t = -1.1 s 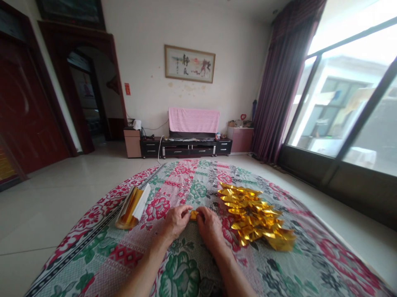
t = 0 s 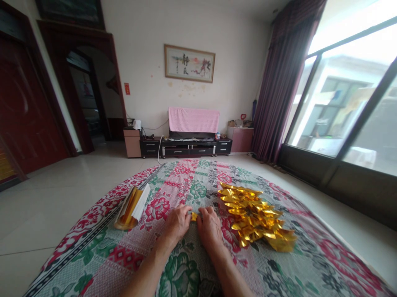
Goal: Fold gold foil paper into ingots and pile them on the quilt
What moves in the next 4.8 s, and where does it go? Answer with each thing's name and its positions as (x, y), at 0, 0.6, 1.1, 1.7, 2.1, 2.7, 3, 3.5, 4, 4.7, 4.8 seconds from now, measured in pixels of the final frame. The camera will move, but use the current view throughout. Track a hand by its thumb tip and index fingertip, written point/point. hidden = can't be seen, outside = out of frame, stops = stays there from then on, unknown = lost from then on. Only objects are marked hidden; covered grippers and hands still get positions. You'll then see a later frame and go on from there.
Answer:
right hand: (201, 215)/(197, 212) (202, 213)/(198, 215) (200, 213)/(196, 214) (200, 214)/(197, 215) (199, 215)/(197, 214) (202, 210)/(197, 210) (201, 211)/(196, 213) (201, 212)/(194, 218) (198, 214)/(191, 218) stops

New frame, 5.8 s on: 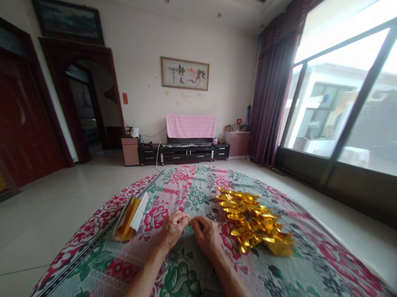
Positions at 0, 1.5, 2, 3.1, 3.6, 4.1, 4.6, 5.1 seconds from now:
left hand: (189, 217)/(192, 221) (190, 213)/(192, 213) (192, 214)/(193, 215) (193, 216)/(191, 216) (193, 215)/(192, 216) (194, 217)/(195, 217) (194, 223)/(195, 214) (194, 222)/(200, 222)
right hand: (195, 220)/(191, 226) (198, 216)/(193, 218) (196, 220)/(194, 224) (196, 221)/(191, 221) (195, 220)/(192, 219) (195, 220)/(194, 212) (195, 218)/(192, 211) (200, 223)/(194, 217)

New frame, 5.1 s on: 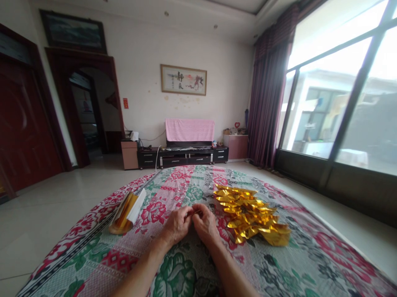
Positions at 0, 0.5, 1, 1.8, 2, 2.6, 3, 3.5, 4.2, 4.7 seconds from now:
left hand: (191, 215)/(197, 215) (188, 217)/(194, 214) (187, 213)/(194, 208) (186, 211)/(191, 206) (186, 211)/(191, 208) (184, 210)/(189, 207) (184, 209)/(189, 206) (184, 209)/(189, 206) (186, 210)/(192, 205) (186, 210)/(193, 205)

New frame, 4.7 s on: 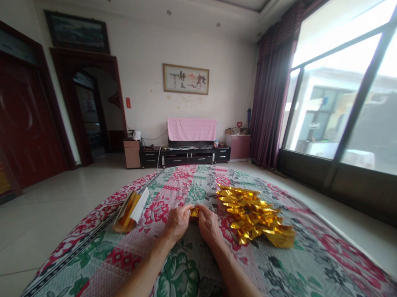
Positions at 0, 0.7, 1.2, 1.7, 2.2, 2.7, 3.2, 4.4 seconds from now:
folded gold foil paper: (194, 213) (194, 213) (194, 212) (194, 211) (191, 208) (193, 204) (191, 211) (190, 213)
left hand: (189, 210)/(196, 205) (191, 210)/(194, 208) (191, 210)/(195, 208) (190, 207)/(192, 205) (189, 202)/(188, 198) (192, 208)/(195, 204) (185, 209)/(192, 205) (183, 209)/(189, 206)

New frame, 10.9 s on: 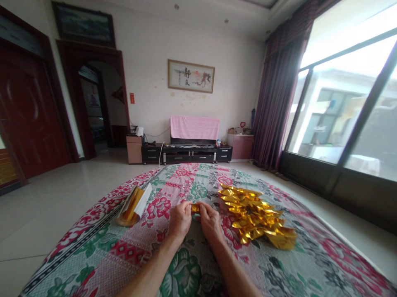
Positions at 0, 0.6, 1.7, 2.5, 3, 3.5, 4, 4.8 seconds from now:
left hand: (188, 205)/(193, 203) (191, 206)/(196, 202) (186, 205)/(190, 201) (188, 205)/(192, 203) (191, 205)/(194, 212) (191, 204)/(194, 203) (187, 205)/(190, 199) (189, 207)/(194, 204)

